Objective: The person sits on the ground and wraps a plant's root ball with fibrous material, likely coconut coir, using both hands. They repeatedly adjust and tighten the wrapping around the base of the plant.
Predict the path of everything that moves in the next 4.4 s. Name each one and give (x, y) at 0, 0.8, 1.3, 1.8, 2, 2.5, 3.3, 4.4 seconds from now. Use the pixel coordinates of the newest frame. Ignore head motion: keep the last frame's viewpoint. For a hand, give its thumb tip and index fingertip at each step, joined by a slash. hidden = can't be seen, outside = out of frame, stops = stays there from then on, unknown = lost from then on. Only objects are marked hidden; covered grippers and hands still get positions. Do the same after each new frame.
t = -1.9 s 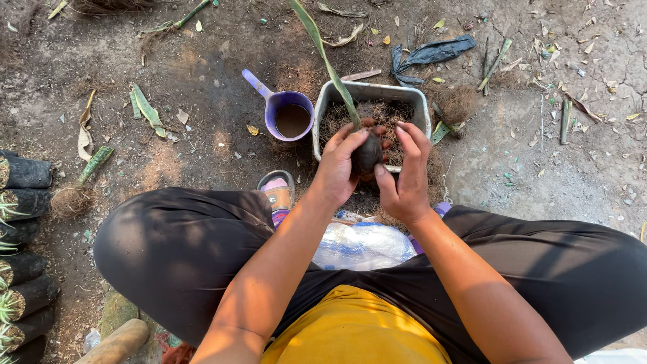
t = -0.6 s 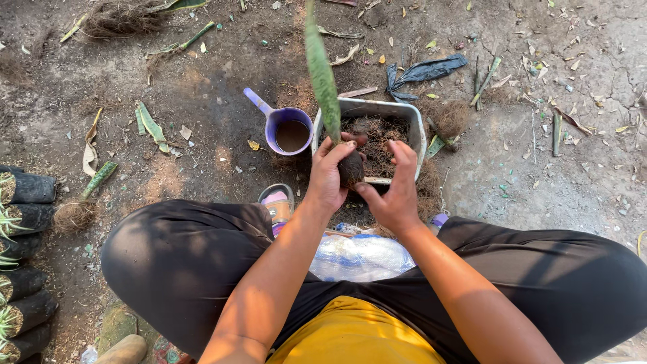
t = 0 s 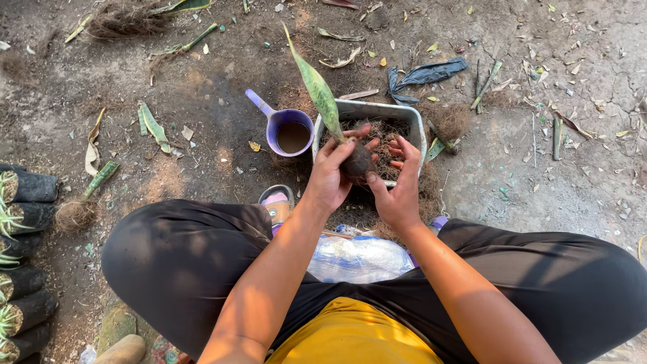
snake plant with round soil root ball: (356, 160) (349, 163) (354, 173) (351, 166) stops
right hand: (368, 173)/(401, 138) (360, 175)/(389, 141) (349, 194)/(387, 148) (357, 182)/(387, 145) (354, 181)/(391, 139) (363, 176)/(388, 139) stops

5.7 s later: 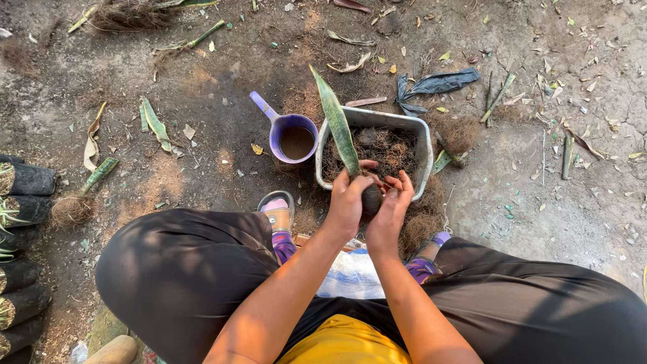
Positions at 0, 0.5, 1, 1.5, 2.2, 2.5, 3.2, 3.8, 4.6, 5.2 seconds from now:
snake plant with round soil root ball: (369, 196) (368, 205) (374, 184) (381, 208) (379, 197) (384, 208) (385, 199) (398, 204) (392, 189) (394, 192)
left hand: (369, 179)/(374, 165) (372, 186)/(372, 175) (378, 184)/(372, 166) (387, 208)/(390, 187) (379, 193)/(386, 163) (387, 214)/(393, 181) (395, 204)/(389, 169) (393, 213)/(405, 193) (384, 198)/(388, 168) (390, 201)/(402, 182)
right hand: (396, 189)/(401, 171) (407, 189)/(408, 175) (395, 188)/(384, 174) (402, 182)/(379, 190) (398, 177)/(387, 162) (404, 177)/(378, 188) (403, 169)/(388, 166) (435, 174)/(395, 186) (414, 167)/(393, 160) (412, 167)/(384, 171)

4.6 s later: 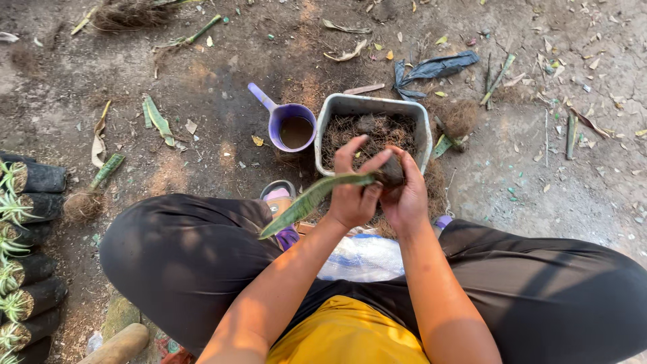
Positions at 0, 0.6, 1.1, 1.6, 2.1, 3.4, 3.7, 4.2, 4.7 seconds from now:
snake plant with round soil root ball: (390, 173) (392, 177) (382, 187) (384, 178) (378, 184) (359, 165) (360, 167) (365, 168) (367, 163)
left hand: (381, 181)/(385, 152) (388, 185)/(400, 165) (397, 207)/(401, 187) (395, 191)/(401, 169) (390, 197)/(391, 176) (362, 143)/(365, 136) (363, 147)/(364, 144) (370, 148)/(370, 139) (365, 151)/(367, 138)
right hand: (412, 151)/(391, 146) (410, 151)/(382, 157) (390, 164)/(376, 162) (410, 157)/(380, 153) (389, 169)/(371, 162) (375, 164)/(394, 143) (365, 172)/(394, 145) (397, 164)/(411, 143) (389, 164)/(406, 146)

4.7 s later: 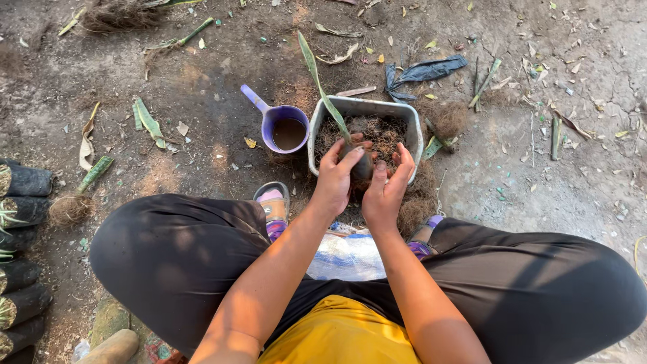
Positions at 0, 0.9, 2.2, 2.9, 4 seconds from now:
snake plant with round soil root ball: (360, 164) (355, 165) (347, 156) (358, 147) (364, 143)
left hand: (358, 152)/(359, 139) (355, 150)/(354, 143) (351, 153)/(344, 137) (363, 157)/(354, 128) (358, 150)/(357, 123)
right hand: (381, 164)/(398, 147) (404, 164)/(402, 145) (366, 161)/(391, 142) (377, 163)/(378, 152) (375, 167)/(381, 158)

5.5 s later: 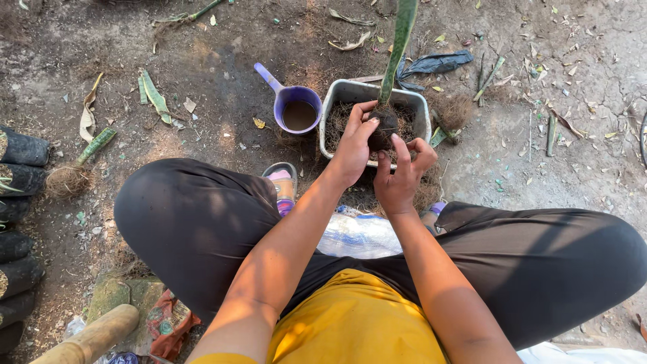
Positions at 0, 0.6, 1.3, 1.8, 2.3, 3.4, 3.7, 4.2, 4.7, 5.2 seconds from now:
snake plant with round soil root ball: (383, 124) (384, 128) (389, 145) (407, 166) (396, 167) (376, 160) (375, 159) (375, 156) (373, 152) (388, 160)
left hand: (374, 120)/(380, 104) (379, 123)/(383, 106) (389, 140)/(390, 124) (405, 178)/(408, 148) (390, 167)/(375, 137) (370, 164)/(359, 138) (368, 166)/(357, 139) (363, 160)/(352, 136) (359, 156)/(347, 132) (389, 167)/(366, 135)
right hand: (383, 152)/(395, 137) (385, 153)/(388, 134) (429, 134)/(413, 121) (437, 145)/(397, 156) (415, 145)/(402, 150) (391, 164)/(379, 147) (384, 162)/(376, 144) (386, 160)/(379, 140) (376, 165)/(377, 138) (396, 157)/(391, 142)

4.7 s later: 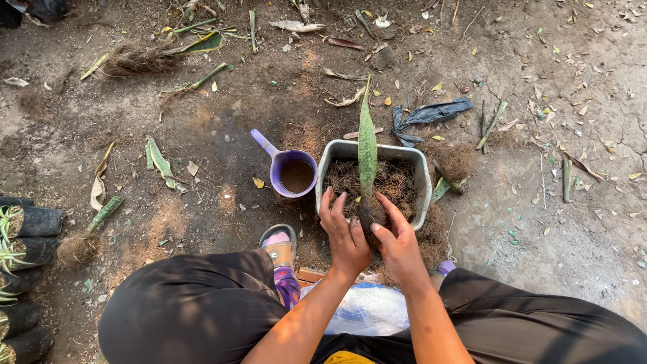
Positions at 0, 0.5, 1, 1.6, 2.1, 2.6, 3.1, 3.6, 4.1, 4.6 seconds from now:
snake plant with round soil root ball: (371, 213) (386, 223) (391, 224) (397, 229) (392, 224) (397, 232) (405, 228) (409, 229) (403, 224) (409, 228)
left hand: (355, 219)/(343, 195) (386, 232)/(361, 199) (391, 234)/(359, 197) (379, 222)/(351, 194) (389, 241)/(358, 197) (398, 254)/(372, 212) (391, 245)/(357, 200) (396, 246)/(359, 202) (386, 231)/(356, 198) (388, 233)/(357, 192)
right hand: (374, 227)/(375, 196) (394, 218)/(389, 200) (385, 216)/(387, 203) (389, 218)/(404, 194) (402, 213)/(405, 191) (391, 219)/(404, 202) (399, 219)/(407, 205) (403, 222)/(406, 201) (411, 216)/(407, 203) (406, 207)/(410, 196)

